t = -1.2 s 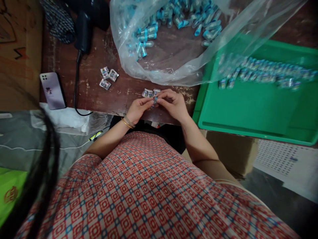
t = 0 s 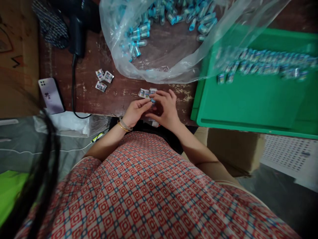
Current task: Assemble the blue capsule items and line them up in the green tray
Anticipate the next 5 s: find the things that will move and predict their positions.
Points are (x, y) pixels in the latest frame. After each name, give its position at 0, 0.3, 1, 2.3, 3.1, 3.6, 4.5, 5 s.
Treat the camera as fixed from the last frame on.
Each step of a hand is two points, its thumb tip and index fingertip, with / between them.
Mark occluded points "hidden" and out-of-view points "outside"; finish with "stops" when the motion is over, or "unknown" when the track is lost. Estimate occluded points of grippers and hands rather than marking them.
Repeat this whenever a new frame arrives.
blue-capped capsule with printed sleeve: (153, 101) (157, 102) (156, 104) hidden (156, 103) (181, 94) (232, 76) (232, 76)
small printed label sleeve: hidden hidden hidden hidden hidden hidden (141, 94) (130, 95)
left hand: (155, 104)/(157, 103) (158, 102)/(159, 108) (160, 107)/(160, 108) (159, 109)/(159, 106) (157, 107)/(158, 93) (151, 103)/(152, 96) (140, 92)/(138, 98) (131, 92)/(128, 96)
right hand: (148, 110)/(150, 100) (150, 109)/(154, 98) (148, 113)/(153, 104) (147, 117)/(150, 108) (152, 114)/(157, 99) unknown

